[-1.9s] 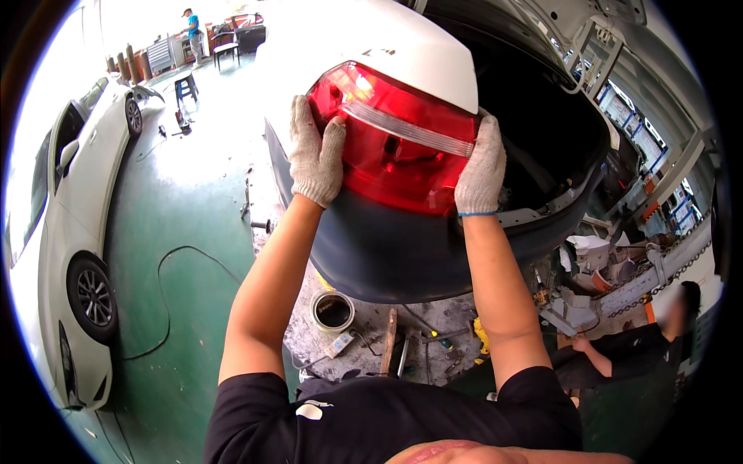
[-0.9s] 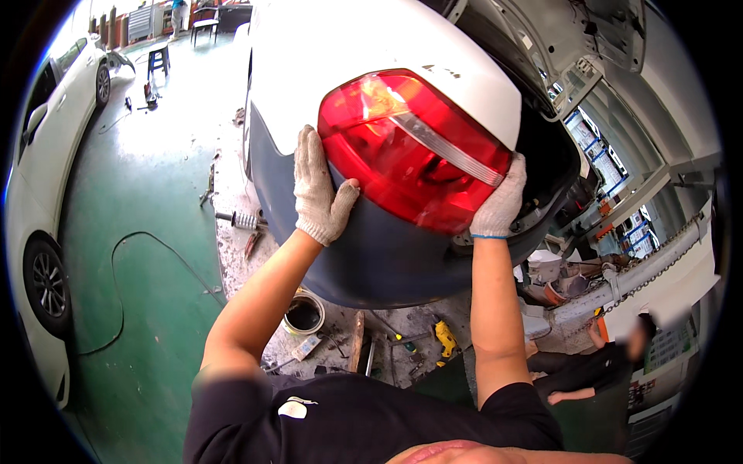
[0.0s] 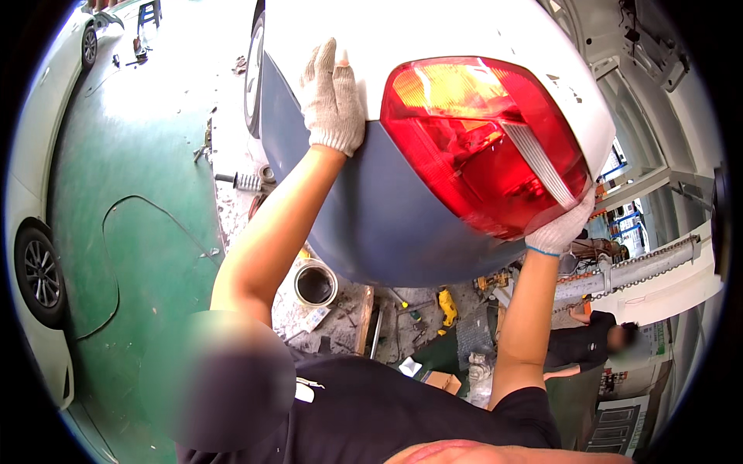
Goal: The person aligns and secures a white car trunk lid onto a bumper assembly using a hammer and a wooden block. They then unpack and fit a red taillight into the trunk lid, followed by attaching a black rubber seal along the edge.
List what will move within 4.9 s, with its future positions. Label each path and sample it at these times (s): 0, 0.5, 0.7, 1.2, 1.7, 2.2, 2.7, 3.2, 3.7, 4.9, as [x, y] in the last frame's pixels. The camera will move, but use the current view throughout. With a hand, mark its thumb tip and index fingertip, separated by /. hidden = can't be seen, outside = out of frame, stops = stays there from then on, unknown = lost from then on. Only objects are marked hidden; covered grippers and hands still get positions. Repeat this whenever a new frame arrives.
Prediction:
red taillight: [485, 145] [492, 157] [495, 167] [499, 177] [478, 156] [469, 149] [461, 144] [471, 149] [487, 159] [502, 151]
left hand: [345, 68]/[333, 52] [412, 96]/[399, 49] [461, 112]/[423, 49] [498, 154]/[458, 71] [513, 167]/[473, 71] [506, 164]/[457, 65] [499, 160]/[447, 70] [500, 160]/[443, 65] [462, 155]/[427, 78] [264, 77]/[276, 65]
right hand: [593, 183]/[581, 154] [583, 172]/[568, 152] [576, 167]/[561, 143] [578, 162]/[554, 143] [498, 228]/[504, 218] [459, 245]/[493, 220] [461, 245]/[495, 229] [465, 242]/[491, 226] [488, 227]/[511, 201] [530, 227]/[558, 199]

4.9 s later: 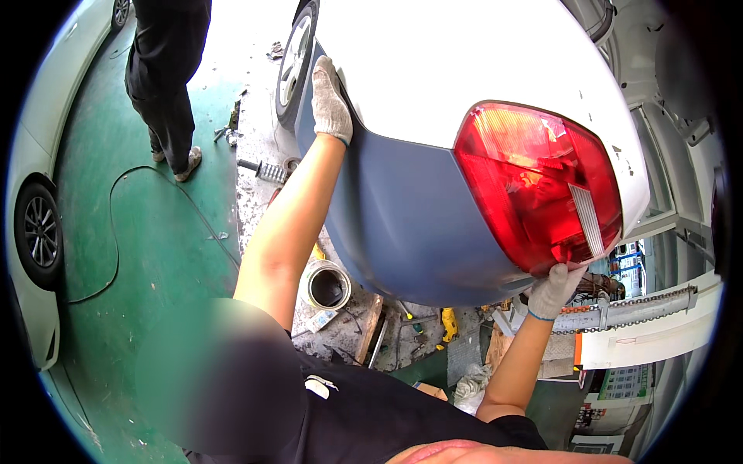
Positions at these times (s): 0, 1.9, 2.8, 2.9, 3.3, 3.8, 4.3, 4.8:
red taillight: [540, 186] [527, 182] [525, 181] [526, 180] [528, 190] [527, 196] [535, 202] [532, 196]
left hand: [313, 68]/[324, 56] [404, 71]/[371, 49] [458, 160]/[418, 110] [463, 155]/[420, 105] [493, 79]/[475, 55] [502, 97]/[480, 69] [520, 102]/[487, 67] [537, 102]/[501, 65]
right hand: [557, 264]/[581, 238] [552, 259]/[585, 223] [543, 254]/[568, 223] [541, 254]/[565, 225] [556, 259]/[581, 232] [547, 241]/[596, 218] [565, 252]/[597, 217] [567, 256]/[590, 203]

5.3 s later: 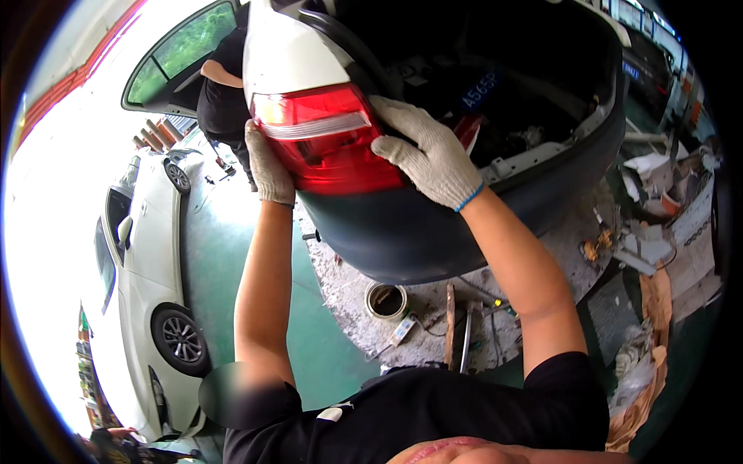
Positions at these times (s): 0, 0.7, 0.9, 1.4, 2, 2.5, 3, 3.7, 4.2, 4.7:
red taillight: [325, 139] [339, 125] [341, 123] [341, 120] [359, 119] [375, 121] [366, 127] [338, 131] [336, 133] [321, 141]
left hand: [245, 128]/[264, 110] [281, 121]/[268, 120] [279, 121]/[271, 125] [315, 148]/[275, 136] [317, 169]/[276, 144] [309, 167]/[276, 141] [260, 141]/[256, 128] [251, 141]/[257, 122] [258, 133]/[260, 125] [250, 143]/[258, 137]
right hand: [372, 146]/[373, 105] [380, 143]/[395, 97] [391, 138]/[406, 102] [383, 158]/[412, 114] [369, 161]/[435, 92] [362, 169]/[443, 103] [357, 171]/[440, 111] [350, 165]/[413, 119] [358, 169]/[395, 113] [347, 168]/[381, 118]

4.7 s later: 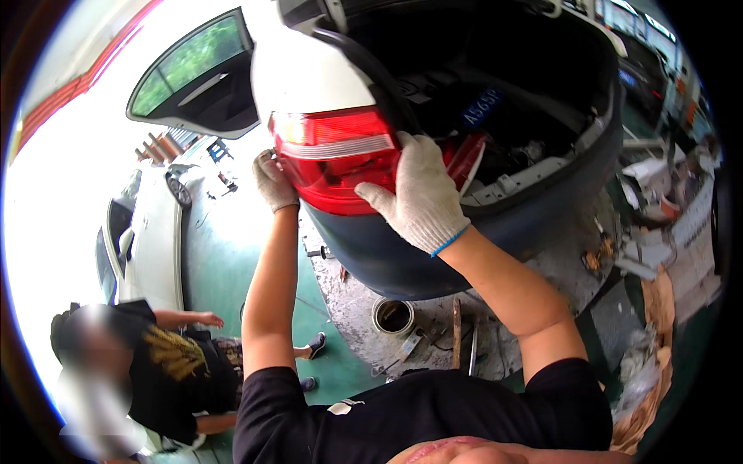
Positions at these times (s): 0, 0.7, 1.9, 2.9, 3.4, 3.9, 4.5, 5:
red taillight: [337, 159] [356, 146] [352, 148] [352, 149] [342, 152] [344, 149] [371, 267] [444, 357]
left hand: [263, 160]/[271, 154] [272, 156]/[282, 152] [281, 150]/[283, 148] [272, 133]/[287, 133] [285, 119]/[290, 107] [263, 133]/[281, 119] [256, 242]/[276, 217] [387, 316]/[400, 312]
right hand: [366, 187]/[400, 139] [381, 185]/[411, 132] [387, 186]/[416, 146] [397, 188]/[428, 149] [378, 182]/[413, 141] [400, 173]/[420, 143] [430, 332]/[474, 247] [502, 355]/[487, 347]

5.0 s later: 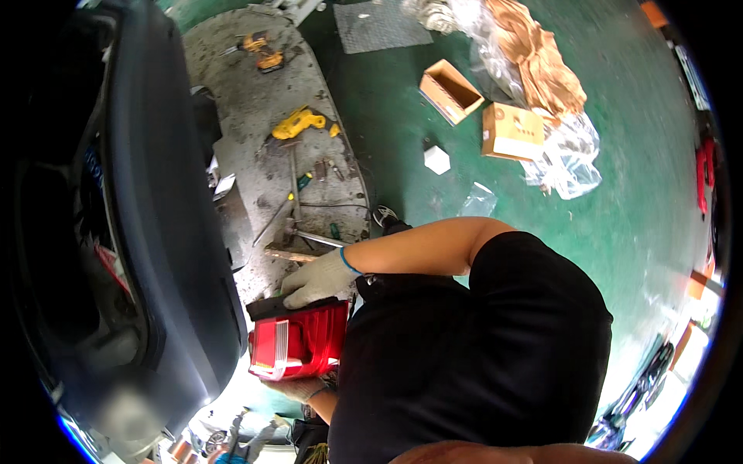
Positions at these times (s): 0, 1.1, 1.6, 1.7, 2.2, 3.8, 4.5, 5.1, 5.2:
red taillight: [297, 339] [506, 196] [515, 88] [499, 80] [455, 83] [533, 66] [562, 86] stops
open cardboard box: [450, 92] [450, 92] [450, 92] [450, 92] [450, 92] [537, 74] [560, 90] stops
left hand: [257, 379]/[259, 353] [419, 211]/[424, 204] [466, 202]/[455, 212] [461, 204]/[453, 215] [469, 168]/[467, 174] [474, 183]/[468, 189] [481, 171]/[472, 177] [426, 150]/[423, 166] [401, 150]/[399, 164]
right hand: [290, 311]/[290, 301] [520, 178]/[503, 189] [516, 88]/[511, 97] [504, 80]/[500, 87] [455, 79]/[462, 86] [539, 91]/[538, 91] [540, 168]/[540, 165] [538, 112]/[538, 114] [518, 80]/[516, 80]

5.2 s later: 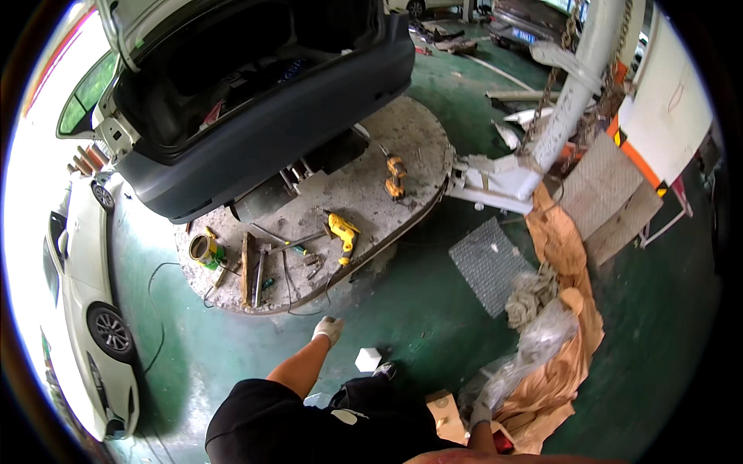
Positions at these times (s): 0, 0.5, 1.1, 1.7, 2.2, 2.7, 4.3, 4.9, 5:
left hand: [342, 319]/[335, 323] [311, 376]/[312, 376] [308, 307]/[306, 314] [225, 149]/[207, 143] [237, 126]/[221, 121] [231, 127]/[218, 128] [222, 131]/[207, 124] [244, 144]/[226, 140] [245, 148]/[226, 144]
right hand: [474, 401]/[473, 400] [469, 346]/[469, 343] [473, 309]/[471, 314] [396, 131]/[398, 128] [328, 75]/[328, 61] [330, 70]/[331, 64] [320, 74]/[316, 67] [296, 81]/[296, 79] [298, 84]/[300, 83]

